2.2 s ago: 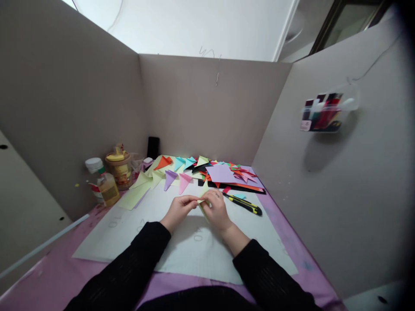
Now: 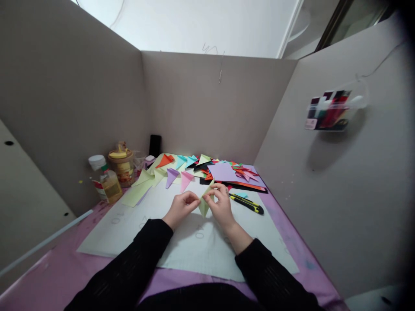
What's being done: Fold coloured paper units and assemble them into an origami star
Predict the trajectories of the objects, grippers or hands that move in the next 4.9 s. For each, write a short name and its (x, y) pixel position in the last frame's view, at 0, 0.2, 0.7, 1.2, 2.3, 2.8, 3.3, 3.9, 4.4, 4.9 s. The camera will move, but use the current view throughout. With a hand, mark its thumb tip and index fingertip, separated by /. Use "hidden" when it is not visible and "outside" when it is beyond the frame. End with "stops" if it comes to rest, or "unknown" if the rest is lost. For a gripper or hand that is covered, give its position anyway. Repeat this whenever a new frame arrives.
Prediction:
pale green folded paper unit: (205, 201) (204, 202) (205, 200) (203, 204) (203, 204) (206, 205) (206, 202) (204, 195) (193, 186) (200, 195)
left hand: (200, 201)/(198, 202) (200, 199)/(196, 200) (199, 199)/(197, 199) (201, 198)/(198, 201) (199, 199)/(197, 203) (199, 201)/(197, 206) (204, 200)/(199, 207) (200, 197)/(196, 203) (188, 190)/(187, 196) (191, 193)/(192, 196)
right hand: (205, 195)/(206, 198) (207, 192)/(210, 191) (203, 195)/(211, 180) (203, 195)/(208, 182) (201, 198)/(208, 185) (206, 194)/(213, 184) (206, 193)/(213, 183) (200, 199)/(207, 188) (208, 194)/(214, 184) (209, 192)/(207, 194)

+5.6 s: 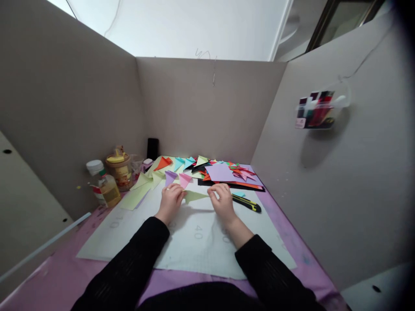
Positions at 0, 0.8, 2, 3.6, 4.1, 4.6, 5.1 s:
pale green folded paper unit: (194, 196) (198, 201) (196, 200) (206, 192) (213, 184) (211, 180) (191, 184)
left hand: (185, 192)/(187, 194) (194, 194)/(196, 194) (195, 195)/(193, 194) (198, 204)/(193, 198) (199, 200)/(194, 195) unknown
right hand: (208, 191)/(206, 191) (202, 193)/(203, 197) (199, 198)/(199, 202) (212, 187)/(213, 192) (216, 185)/(217, 189) (219, 186)/(220, 190) (212, 192)/(214, 192)

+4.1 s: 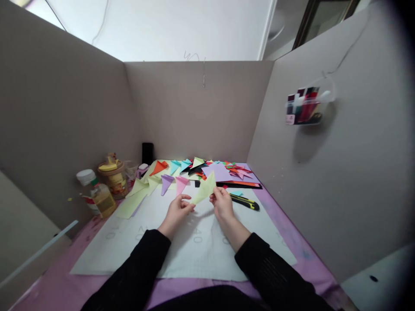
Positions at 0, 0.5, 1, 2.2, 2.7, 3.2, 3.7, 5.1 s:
pale green folded paper unit: (205, 189) (203, 184) (185, 189) (188, 199) (196, 214) (196, 214) (196, 214) (199, 186)
pale green folded paper unit: (154, 182) (154, 182) (154, 182) (154, 182) (153, 175) (195, 198) (192, 204) (184, 201)
right hand: (213, 187)/(215, 191) (216, 188)/(217, 192) (210, 194)/(212, 195) (202, 208)/(201, 201) (201, 204)/(200, 202) (201, 195)/(202, 198) (198, 199)/(202, 205) (209, 188)/(207, 189)

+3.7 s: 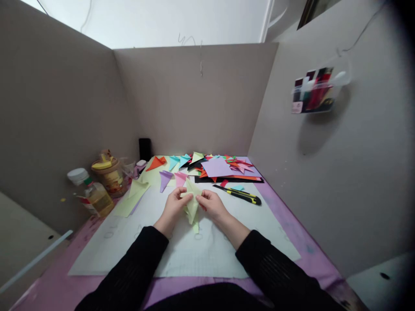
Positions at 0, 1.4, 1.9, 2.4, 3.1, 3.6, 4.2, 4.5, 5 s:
pale green folded paper unit: (195, 225) (195, 185) (191, 186) (191, 186) (191, 186) (194, 186) (189, 192) stops
pale green folded paper unit: (191, 200) (183, 198) (186, 197) (187, 197) (186, 199) (191, 205) (192, 211) (193, 211) (195, 210)
left hand: (194, 195)/(190, 191) (183, 189)/(181, 187) (186, 191)/(184, 190) (187, 191)/(186, 191) (188, 190)/(184, 194) (190, 192)/(184, 189) (188, 191)/(186, 191) (181, 187)/(185, 193) (183, 188)/(181, 182)
right hand: (196, 196)/(201, 201) (209, 184)/(206, 185) (202, 189)/(199, 190) (199, 192)/(197, 196) (196, 194)/(197, 199) (196, 195)/(196, 198) (193, 202)/(194, 204) (194, 203)/(195, 204) (197, 201)/(199, 203)

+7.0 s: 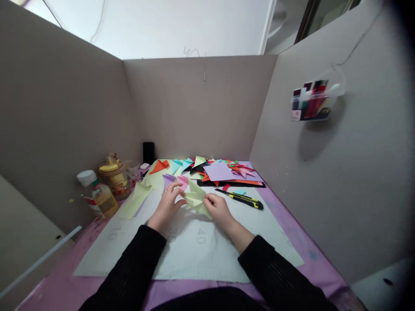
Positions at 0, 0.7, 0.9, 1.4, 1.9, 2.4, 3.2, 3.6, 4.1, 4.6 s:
pale green folded paper unit: (196, 192) (195, 192) (195, 192) (196, 193) (196, 194) (195, 194) (194, 196) (196, 199) (198, 202) (202, 198)
pale green folded paper unit: (197, 206) (197, 209) (197, 209) (197, 206) (198, 207) (198, 209) (198, 214) (200, 219) (203, 221) (199, 218)
left hand: (185, 200)/(184, 197) (184, 194)/(189, 192) (187, 197)/(190, 191) (190, 201)/(192, 195) (188, 197)/(187, 203) (186, 195)/(184, 202) (190, 197)/(183, 193) (194, 199)/(187, 194) (196, 201)/(189, 192) (196, 197)/(188, 186)
right hand: (205, 199)/(204, 205) (202, 201)/(205, 208) (203, 201)/(205, 207) (204, 201)/(200, 205) (204, 199)/(203, 203) (203, 200)/(204, 204) (200, 204)/(201, 208) (196, 206)/(199, 207) (198, 203)/(198, 205) (201, 200)/(202, 203)

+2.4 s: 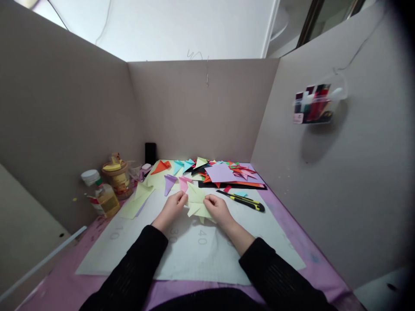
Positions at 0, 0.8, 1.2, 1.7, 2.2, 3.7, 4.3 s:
pale green folded paper unit: (196, 195) (195, 197) (198, 200) (200, 202) (204, 199) (212, 194) (208, 202)
pale green folded paper unit: (200, 210) (199, 215) (202, 220) (204, 222) (200, 219) (199, 201) (195, 221)
pale green folded paper unit: (144, 190) (144, 190) (144, 190) (144, 190) (144, 190) hidden (193, 188)
left hand: (188, 195)/(186, 202) (192, 198)/(184, 194) (196, 200)/(188, 195) (197, 202)/(191, 193) (197, 198)/(190, 187) unknown
right hand: (205, 201)/(205, 205) (201, 205)/(203, 209) (197, 207)/(200, 208) (199, 204)/(200, 206) (202, 201)/(204, 204) (208, 198)/(209, 200) (204, 213)/(196, 197)

